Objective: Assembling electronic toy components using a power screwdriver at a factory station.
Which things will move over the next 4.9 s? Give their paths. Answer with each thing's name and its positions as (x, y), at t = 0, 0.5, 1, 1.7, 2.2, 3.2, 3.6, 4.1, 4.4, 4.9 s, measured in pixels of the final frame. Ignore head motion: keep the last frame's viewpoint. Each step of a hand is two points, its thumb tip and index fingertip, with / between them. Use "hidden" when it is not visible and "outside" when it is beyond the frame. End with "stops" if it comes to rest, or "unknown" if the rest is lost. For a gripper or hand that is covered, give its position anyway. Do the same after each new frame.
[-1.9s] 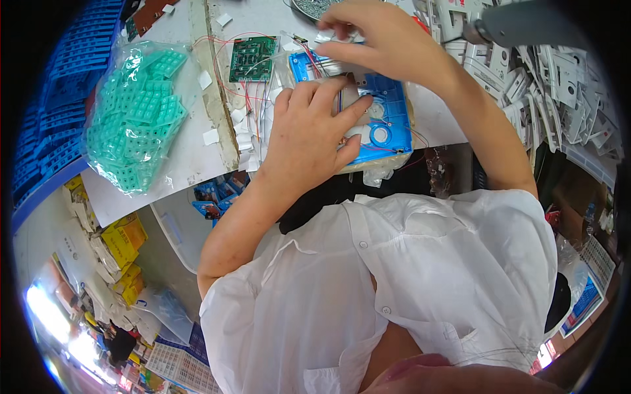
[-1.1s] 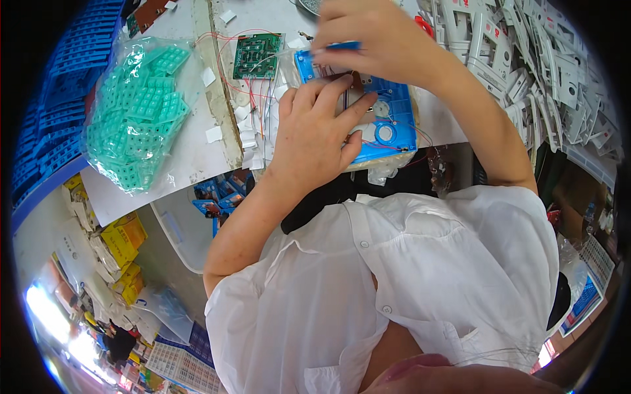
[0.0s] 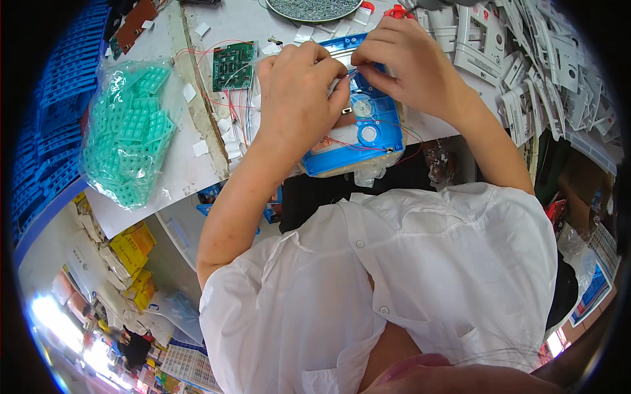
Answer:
left hand: (345, 87)/(340, 74) (343, 82)/(338, 72) (338, 84)/(334, 75) (334, 81)/(330, 74) (335, 82)/(333, 74) (321, 90)/(324, 79) (316, 89)/(321, 77) (319, 90)/(325, 76) (320, 92)/(326, 77) (327, 89)/(331, 70)
right hand: (367, 71)/(364, 62) (369, 51)/(368, 42) (362, 69)/(363, 62) (354, 82)/(353, 74) (370, 90)/(352, 78) (340, 69)/(346, 63) (344, 61)/(348, 57) (347, 78)/(346, 69) (349, 78)/(349, 69) (347, 72)/(326, 50)

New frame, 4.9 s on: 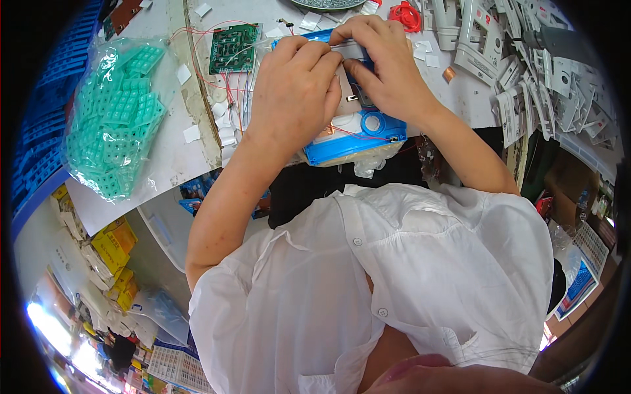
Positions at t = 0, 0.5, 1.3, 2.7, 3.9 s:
small wired leaf switch: (286, 23) (286, 23) (286, 23) (320, 41) (330, 75)
left hand: (331, 77)/(337, 58) (332, 75)/(336, 54) (331, 75)/(337, 55) (313, 54)/(311, 49) (318, 85)/(319, 79)
right hand: (351, 62)/(334, 38) (350, 60)/(339, 39) (367, 86)/(354, 71) (337, 47)/(330, 34) unknown

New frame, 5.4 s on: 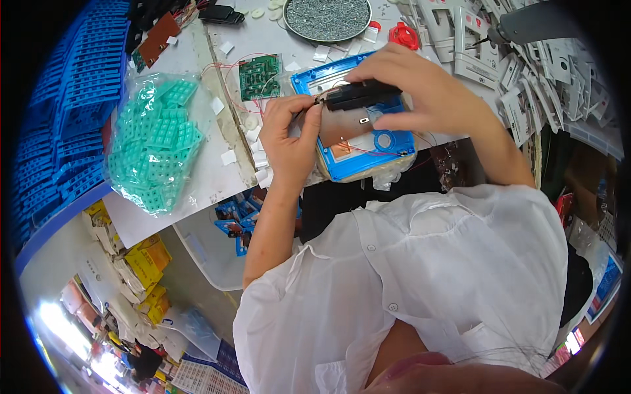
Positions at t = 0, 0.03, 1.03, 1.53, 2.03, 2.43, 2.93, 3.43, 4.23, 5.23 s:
black plastic module: (361, 95) (361, 95) (354, 118) (355, 117) (356, 127) (352, 128) (346, 123) (344, 131) (341, 136) (340, 131)
small wired leaf switch: (319, 100) (321, 100) (341, 106) (342, 103) (338, 104) (334, 105) (330, 106) (335, 118) hidden hidden
left hand: (318, 109)/(313, 104) (318, 109)/(313, 103) (325, 110)/(327, 102) (331, 108)/(327, 99) (335, 112)/(333, 107) (334, 116)/(334, 109) (318, 112)/(319, 104) (321, 120)/(323, 113) (329, 117)/(324, 123) (313, 123)/(318, 113)
right hand: (378, 107)/(350, 70) (381, 108)/(354, 71) (373, 127)/(346, 95) (373, 128)/(349, 97) (379, 135)/(353, 109) (382, 137)/(350, 108) (375, 133)/(348, 103) (367, 139)/(342, 110) (374, 141)/(341, 115) (367, 141)/(334, 105)

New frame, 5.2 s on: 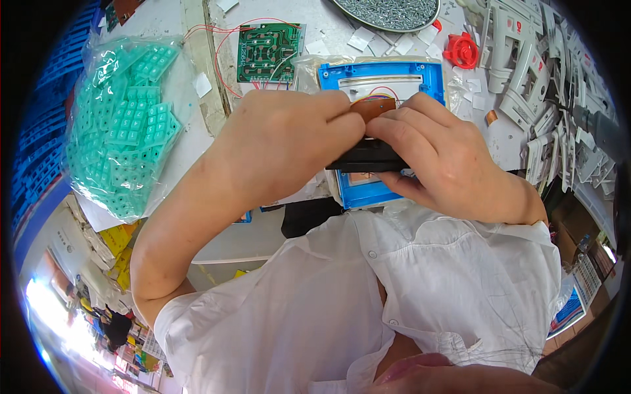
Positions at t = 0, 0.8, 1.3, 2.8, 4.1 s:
black plastic module: (370, 157) (365, 153) (364, 152) (363, 135) (359, 149)
left hand: (334, 135)/(345, 125) (342, 131)/(345, 128) (341, 130)/(343, 126) (336, 109)/(332, 104) (347, 126)/(335, 128)
right hand: (395, 171)/(374, 128) (386, 172)/(375, 130) (386, 171)/(374, 128) (386, 153)/(373, 114) (395, 163)/(368, 126)

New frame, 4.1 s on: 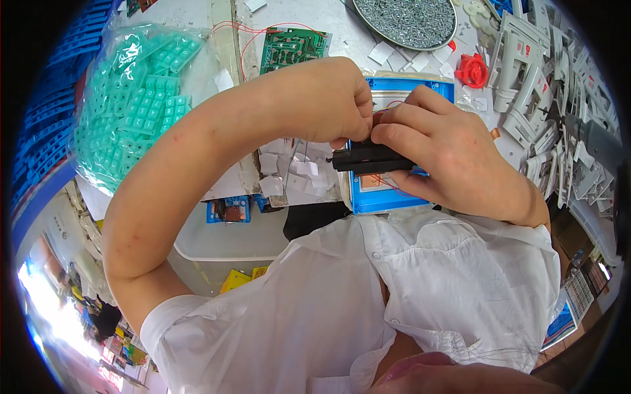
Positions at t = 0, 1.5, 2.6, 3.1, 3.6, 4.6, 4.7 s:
gray power screwdriver: (603, 144) (603, 144) (603, 144) (587, 110) (566, 228) (555, 201) (555, 199)
black plastic module: (372, 158) (384, 162) (383, 164) (383, 156) (402, 160) (382, 151) (382, 151)
left hand: (363, 135)/(351, 136) (366, 142)/(367, 134) (384, 10)/(371, 2) (399, 14)/(397, 3) (389, 166)/(392, 166) (370, 177)/(367, 142) (369, 178)/(367, 141)
right hand: (404, 173)/(384, 137) (401, 181)/(400, 146) (400, 186)/(405, 142) unknown

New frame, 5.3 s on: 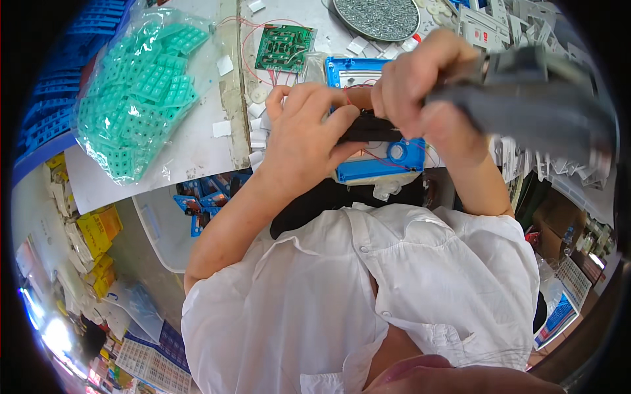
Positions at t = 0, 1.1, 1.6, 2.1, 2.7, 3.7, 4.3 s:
gray power screwdriver: (513, 106) hidden (516, 106) (539, 39) (545, 67) (552, 93) (494, 45)
black plastic module: (367, 128) (377, 73) (370, 74) (374, 73) (374, 73) (399, 79) (389, 78)
left hand: (356, 146)/(354, 115) (348, 116)/(358, 76) (351, 116)/(362, 78) (367, 17)/(359, 9) outside/(365, 15) (400, 96)/(405, 86) (385, 90)/(390, 78)
right hand: (434, 122)/(425, 84) (399, 86)/(382, 56) (394, 88)/(385, 56) unknown

